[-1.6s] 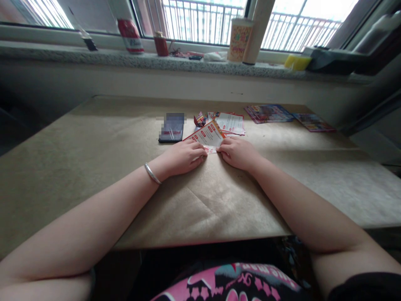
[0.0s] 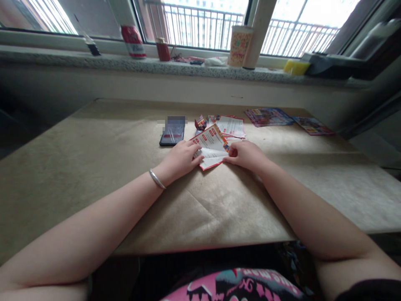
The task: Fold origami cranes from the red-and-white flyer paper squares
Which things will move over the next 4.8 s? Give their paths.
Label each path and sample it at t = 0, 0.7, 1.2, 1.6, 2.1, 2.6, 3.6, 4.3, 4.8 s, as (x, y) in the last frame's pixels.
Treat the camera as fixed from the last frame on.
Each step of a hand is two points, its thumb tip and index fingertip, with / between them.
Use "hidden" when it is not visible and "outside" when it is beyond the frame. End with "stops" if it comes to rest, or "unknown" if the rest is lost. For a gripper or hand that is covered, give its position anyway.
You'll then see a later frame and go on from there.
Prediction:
red-and-white flyer paper square: (212, 147) (214, 150) (214, 156) (217, 156) (211, 156) (210, 153) (210, 147) stops
left hand: (204, 157)/(201, 151) (208, 166)/(204, 147) (206, 177)/(209, 160) (201, 168)/(214, 167) (196, 161)/(204, 160) (197, 157)/(198, 158) (194, 152)/(193, 154) (196, 155)/(202, 155) (198, 157)/(204, 144)
right hand: (224, 159)/(231, 157) (226, 157)/(223, 146) (233, 148)/(224, 143) (233, 147)/(225, 141) (226, 159)/(221, 155) (227, 165)/(221, 158) (224, 153)/(222, 158) (227, 153)/(222, 149) (232, 153)/(222, 141)

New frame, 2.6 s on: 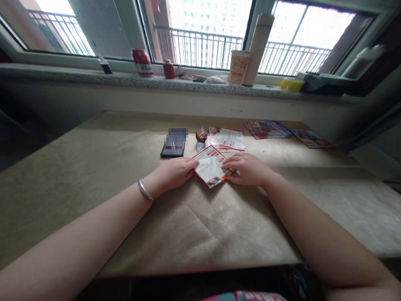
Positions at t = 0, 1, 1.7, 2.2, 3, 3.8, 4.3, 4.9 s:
left hand: (197, 169)/(198, 170) (194, 164)/(193, 166) (196, 168)/(202, 167) (198, 170)/(204, 157) (203, 178)/(209, 175) (216, 187)/(207, 180) (207, 179)/(204, 180) (202, 180)/(201, 167)
right hand: (227, 178)/(221, 171) (224, 166)/(222, 170) (227, 165)/(222, 162) (232, 165)/(222, 154) (226, 174)/(220, 175) (225, 177)/(219, 176) (224, 176)/(219, 175) (225, 173)/(221, 173)

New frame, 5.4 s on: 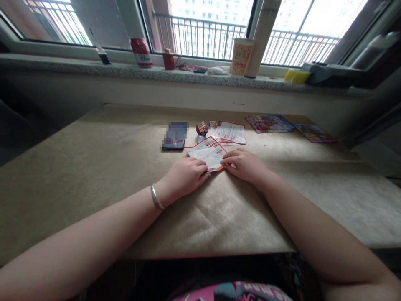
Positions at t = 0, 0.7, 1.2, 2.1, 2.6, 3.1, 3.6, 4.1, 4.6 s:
left hand: (209, 174)/(207, 173) (202, 160)/(203, 160) (200, 160)/(198, 159) (202, 165)/(207, 162) (200, 162)/(205, 159) (202, 163)/(203, 161) (208, 170)/(212, 158) (212, 172)/(213, 158) (213, 173)/(215, 158)
right hand: (225, 166)/(221, 165) (225, 163)/(222, 161) (221, 164)/(214, 162) (221, 161)/(213, 159) (222, 160)/(216, 160) (223, 161)/(216, 161) (224, 160)/(220, 161) stops

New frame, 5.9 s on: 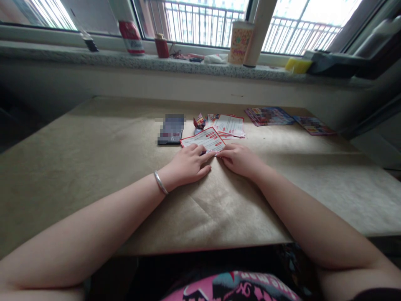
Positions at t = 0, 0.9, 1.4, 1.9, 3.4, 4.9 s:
left hand: (211, 167)/(216, 153) (211, 168)/(216, 154) (209, 167)/(211, 158) (198, 162)/(201, 162) (190, 160)/(197, 160) (184, 157)/(187, 160)
right hand: (223, 157)/(216, 158) (222, 158)/(218, 160) (222, 158)/(218, 160) (222, 158)/(217, 160) (218, 158)/(211, 158) (239, 150)/(235, 156)

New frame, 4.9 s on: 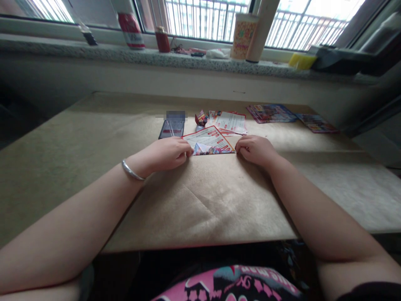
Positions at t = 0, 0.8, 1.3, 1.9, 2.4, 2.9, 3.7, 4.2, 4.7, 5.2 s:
red-and-white flyer paper square: (210, 143) (216, 151) (216, 148) (214, 149) (216, 145) (216, 145) (215, 151) (218, 148) stops
left hand: (185, 154)/(189, 157) (204, 167)/(209, 152) (207, 172)/(218, 161) (205, 166)/(207, 160) (214, 171)/(216, 158) (206, 159)/(212, 156) (203, 158)/(209, 152) (204, 163)/(210, 153) (202, 163)/(214, 156) (208, 159)/(217, 145)
right hand: (241, 148)/(237, 153) (233, 148)/(223, 142) (235, 146)/(223, 144) (229, 155)/(227, 157) (226, 160)/(226, 162) (229, 156)/(226, 157) (222, 164)/(222, 163) (226, 152)/(228, 157) (226, 148)/(228, 152) (223, 150)/(225, 151)

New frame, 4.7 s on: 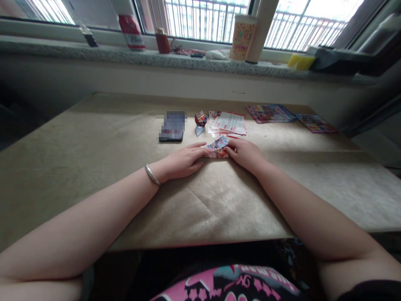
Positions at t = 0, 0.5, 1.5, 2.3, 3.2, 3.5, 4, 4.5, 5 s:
left hand: (201, 163)/(213, 155) (207, 159)/(217, 145) (207, 164)/(217, 154) (206, 164)/(216, 154) (208, 163)/(214, 153) (207, 165)/(214, 151) stops
right hand: (225, 148)/(227, 152) (223, 150)/(224, 151) (233, 148)/(236, 150) (222, 151)/(226, 151) (224, 147)/(228, 150) (227, 149)/(231, 154) (227, 145)/(232, 146) (219, 150)/(224, 153) (220, 150)/(224, 153)

